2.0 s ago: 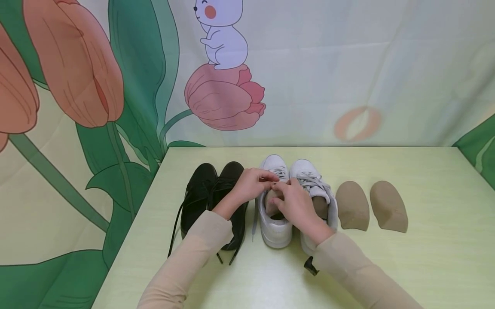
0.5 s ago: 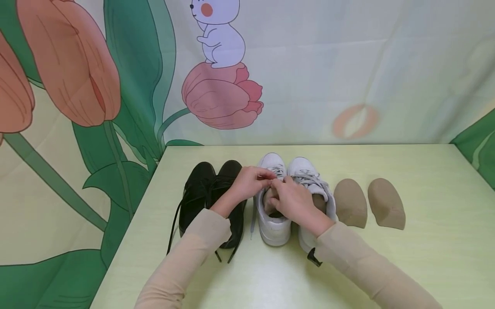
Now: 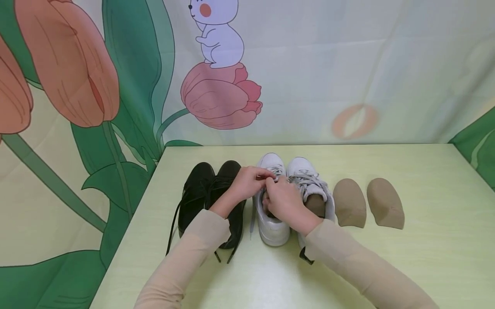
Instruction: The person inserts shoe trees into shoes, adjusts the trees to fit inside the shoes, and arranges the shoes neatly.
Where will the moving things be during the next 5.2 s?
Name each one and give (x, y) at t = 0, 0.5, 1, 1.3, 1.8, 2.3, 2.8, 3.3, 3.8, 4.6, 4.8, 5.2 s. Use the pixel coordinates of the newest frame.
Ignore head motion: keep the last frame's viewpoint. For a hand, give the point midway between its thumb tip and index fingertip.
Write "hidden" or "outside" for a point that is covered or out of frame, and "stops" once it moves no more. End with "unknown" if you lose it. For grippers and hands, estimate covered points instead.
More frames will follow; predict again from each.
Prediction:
left hand: (265, 176) (266, 176) (266, 177) (265, 177) (264, 176) (264, 178) (263, 181) (263, 191) (265, 191) (268, 191) stops
right hand: (259, 189) (260, 190) (262, 191) (264, 192) (262, 191) (264, 192) (270, 182) stops

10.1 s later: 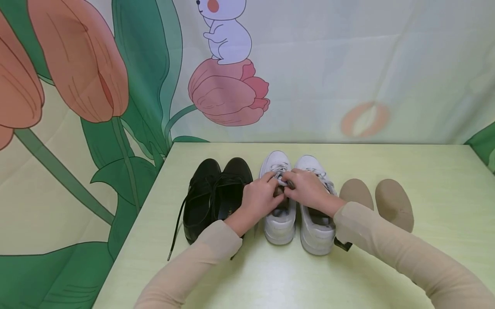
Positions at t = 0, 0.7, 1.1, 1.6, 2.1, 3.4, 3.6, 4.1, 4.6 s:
left hand: (271, 186) (273, 185) (273, 185) (268, 188) (266, 181) (241, 179) (235, 180) (229, 180) (226, 179)
right hand: (274, 182) (275, 183) (275, 183) (275, 183) (293, 178) (352, 189) (355, 191) (365, 196) (367, 203)

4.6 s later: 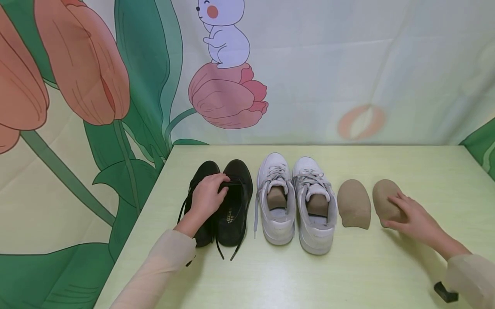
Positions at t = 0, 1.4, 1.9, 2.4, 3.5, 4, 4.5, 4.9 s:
brown cardboard shoe tree: (390, 203) (390, 201) (388, 196) (386, 188) (371, 175) (355, 173) (342, 174) (334, 175)
right hand: (365, 203) (366, 200) (365, 195) (364, 188) (351, 179) (340, 178) (330, 180) (323, 180)

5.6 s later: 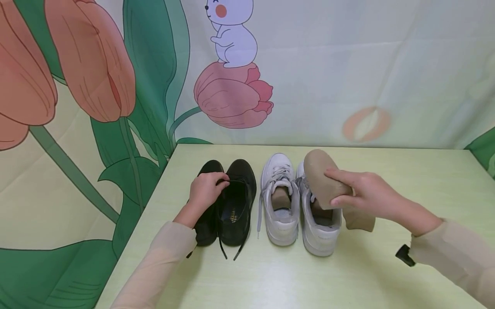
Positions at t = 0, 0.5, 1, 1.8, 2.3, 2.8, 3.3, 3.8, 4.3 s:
brown cardboard shoe tree: (326, 179) (314, 182) (297, 187) (276, 195) (262, 204) (252, 210) (244, 211) (241, 209) (238, 209)
right hand: (313, 185) (303, 189) (288, 192) (270, 200) (258, 207) (248, 211) (239, 210) (235, 206) (229, 205)

